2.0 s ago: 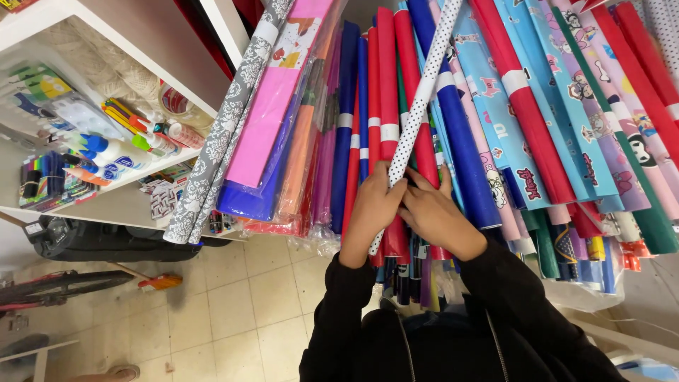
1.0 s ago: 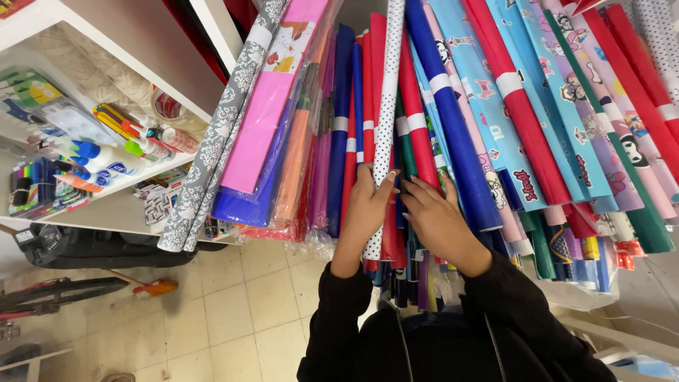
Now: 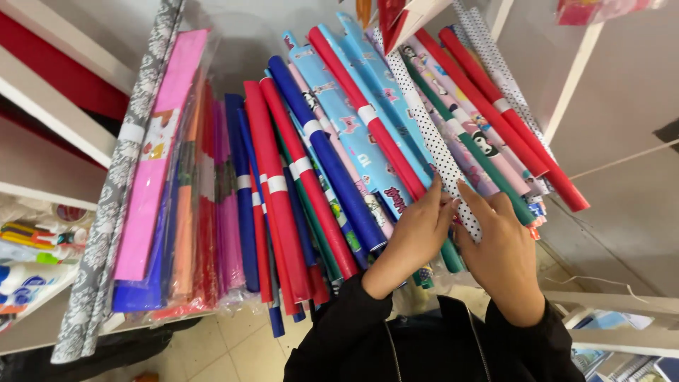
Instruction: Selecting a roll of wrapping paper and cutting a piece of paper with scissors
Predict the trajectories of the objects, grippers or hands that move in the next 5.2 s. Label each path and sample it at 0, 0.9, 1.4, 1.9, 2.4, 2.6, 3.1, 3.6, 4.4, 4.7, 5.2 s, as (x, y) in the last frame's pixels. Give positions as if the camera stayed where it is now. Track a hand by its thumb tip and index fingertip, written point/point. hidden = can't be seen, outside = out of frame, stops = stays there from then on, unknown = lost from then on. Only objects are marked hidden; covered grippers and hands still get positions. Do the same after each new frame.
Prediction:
white polka-dot paper roll: (430, 133) (517, 70) (502, 92) stops
wide red roll with white band: (277, 185) (277, 185) (277, 185) (277, 185) (277, 185) (277, 185) (274, 182) (279, 178) (274, 196) (265, 183) (266, 165)
left hand: (460, 202)/(444, 176) (528, 170)/(539, 131) (464, 177)/(460, 142) (313, 288)/(292, 252) (237, 368)/(211, 332) (254, 347)/(233, 308) (279, 269)/(273, 239) (287, 252)/(267, 218) (303, 290)/(299, 255) (320, 301)/(325, 275) (284, 303)/(258, 260)
right hand: (460, 229)/(459, 188) (538, 159)/(539, 142) (475, 177)/(465, 151) (317, 285)/(300, 263) (246, 359)/(219, 338) (258, 344)/(237, 317) (275, 268)/(266, 242) (289, 250)/(303, 222) (295, 287)/(304, 259) (301, 273)/(299, 249) (305, 255)/(302, 234)

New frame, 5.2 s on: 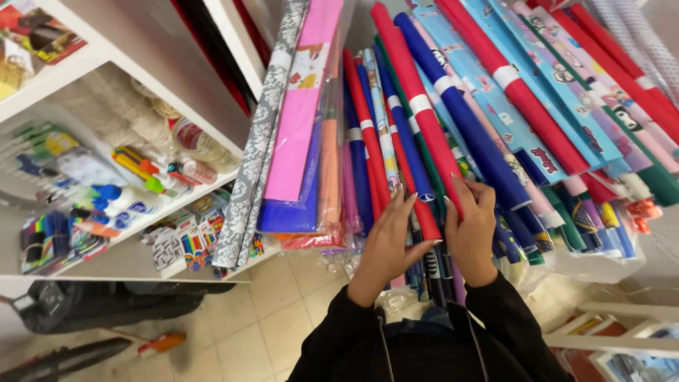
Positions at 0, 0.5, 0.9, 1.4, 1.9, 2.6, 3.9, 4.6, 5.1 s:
wide red roll with white band: (420, 104) (410, 118) (405, 118) (405, 118) (405, 118) (405, 118) (409, 116) (399, 116) (399, 113)
red roll with white band: (429, 120) (429, 120) (429, 120) (429, 120) (429, 120) (429, 120) (428, 121) (422, 122) (412, 110)
thin red roll with white band: (394, 129) (370, 127) (373, 124) (373, 124) (386, 116) (382, 117) (384, 98) stops
thin glossy red roll with white band: (367, 125) (367, 125) (367, 125) (367, 125) (367, 106) (374, 139) stops
thin blue roll with white band: (354, 135) (354, 135) (354, 135) (359, 133) (363, 123) (359, 119) stops
left hand: (439, 241)/(417, 193) (428, 244)/(414, 198) (387, 223)/(377, 195) (385, 209)/(364, 190) (416, 220)/(392, 180) (402, 219)/(405, 188) (423, 213)/(431, 184) (414, 217)/(432, 190) (443, 219)/(461, 192)
right hand: (451, 200)/(453, 177) (423, 211)/(425, 184) (396, 230)/(387, 212) (401, 222)/(396, 208) (415, 214)/(405, 198) (404, 218)/(398, 201) (430, 209)/(447, 191) (464, 255)/(452, 202) (454, 228)/(438, 212)

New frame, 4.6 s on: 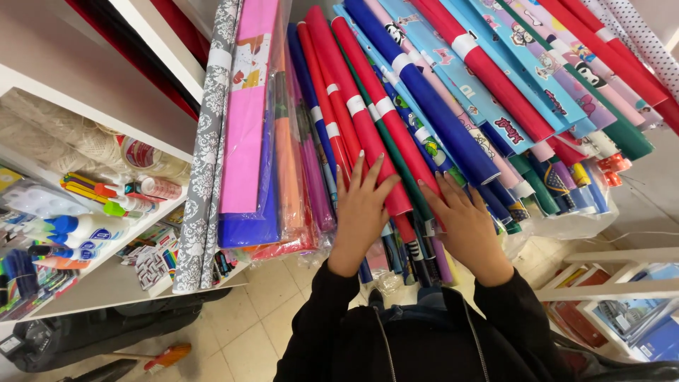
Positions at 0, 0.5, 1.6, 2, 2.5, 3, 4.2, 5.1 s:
red roll with white band: (384, 106) (368, 96) (361, 103) stops
thick blue roll with white band: (415, 83) (415, 83) (415, 83) (405, 92) (399, 95) (394, 99) (416, 84) (423, 83)
left hand: (385, 208)/(399, 179) (413, 208)/(428, 177) (406, 206)/(431, 177) (405, 206)/(415, 178) (403, 200)/(416, 174) (406, 203)/(412, 177) (405, 203)/(418, 171) (497, 197)/(512, 175)
right hand: (442, 238)/(422, 186) (426, 214)/(409, 200) (420, 218)/(410, 223) (447, 186)/(456, 165) (440, 185)/(441, 162) (437, 197)/(416, 195) (482, 182)/(477, 165) (534, 179)/(526, 170)

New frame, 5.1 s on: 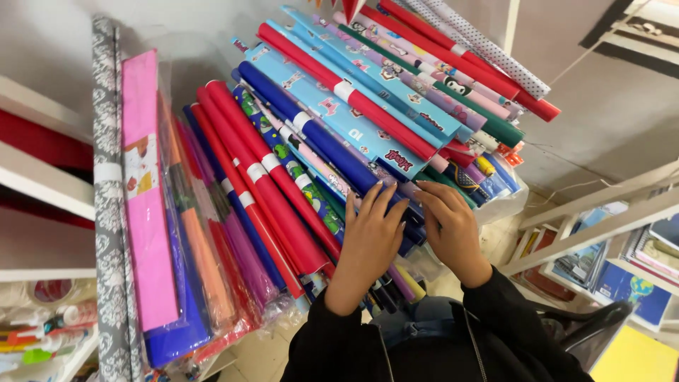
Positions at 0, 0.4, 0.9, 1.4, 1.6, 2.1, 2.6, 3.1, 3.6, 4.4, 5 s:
white polka-dot paper roll: (490, 45) (490, 45) (490, 45) (490, 45) (490, 45) (490, 45) outside (473, 11) (466, 30) stops
plain red paper roll: (443, 53) (443, 53) (443, 53) (449, 30) (446, 28) (448, 23) (444, 19) (444, 19) (439, 36) (449, 19) (469, 17)
long red roll with white band: (458, 50) (458, 50) (458, 50) (458, 48) (465, 37) (469, 29) (465, 28) (465, 28) (448, 47) (450, 35) (444, 42)
left hand: (401, 224)/(406, 200) (455, 189)/(463, 165) (512, 105)/(517, 85) (505, 103)/(504, 64) (500, 103)/(497, 76) (506, 79)/(510, 63) (507, 84)/(522, 58) (503, 93)/(516, 63) (503, 90)/(488, 72) (506, 97)/(501, 90) (542, 94)/(531, 76)
right hand: (423, 201)/(414, 194) (478, 139)/(471, 129) (508, 72)/(509, 62) (493, 97)/(493, 83) (494, 93)/(488, 67) (516, 75)/(509, 71) (536, 67)/(524, 62) (527, 68)/(520, 74) (506, 105)/(505, 87) (505, 69)/(502, 68) (499, 65)/(487, 64)

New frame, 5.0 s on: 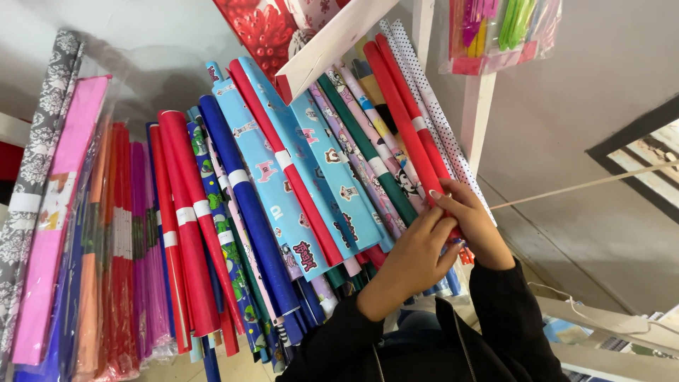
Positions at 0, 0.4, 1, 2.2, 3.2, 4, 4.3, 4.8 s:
plain red paper roll: (411, 138) (400, 177) (311, 295) outside hidden hidden hidden hidden
left hand: (461, 245)/(458, 220) (437, 286)/(440, 260) (278, 367)/(300, 364) outside outside unknown
right hand: (431, 195)/(430, 182) (402, 210)/(400, 199) (307, 355)/(323, 332) outside outside unknown

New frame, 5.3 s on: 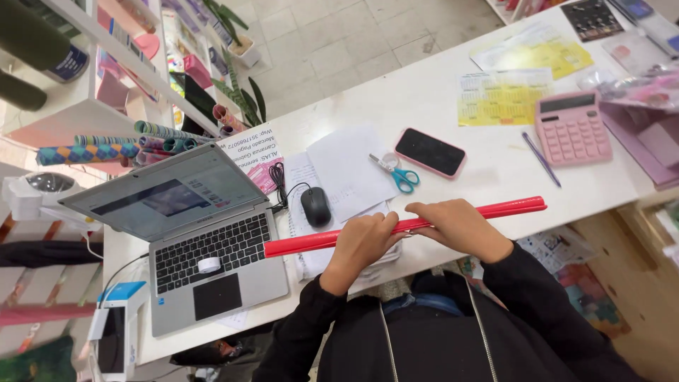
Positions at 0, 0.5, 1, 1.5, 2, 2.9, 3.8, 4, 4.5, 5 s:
plain red paper roll: (406, 226) (406, 184) stops
teal-handled scissors: (398, 174) (398, 174) (394, 173) (386, 152) (383, 159) (420, 145) (423, 138) (443, 125) (445, 136) (416, 189)
white sheet of paper: (351, 172) (351, 172) (348, 171) (351, 167) (330, 171) (397, 194) (378, 158) (395, 139) (391, 148) (329, 132)
left hand: (402, 234)/(388, 225) (394, 214)/(397, 199) (387, 197)/(383, 184) (387, 198)/(387, 173) (342, 180)/(347, 160) (367, 172)/(357, 158) (359, 166)/(307, 148) (341, 182)/(344, 172) (406, 173)/(414, 212) (361, 162)/(374, 177)
right hand: (416, 231)/(412, 212) (416, 203)/(414, 195) (406, 183)/(409, 176) (396, 164)/(400, 148) (395, 168)/(398, 155) (408, 161)/(414, 145) (413, 148)/(426, 136) (425, 135)/(442, 127) (430, 148)/(443, 137) (409, 196)/(406, 191)

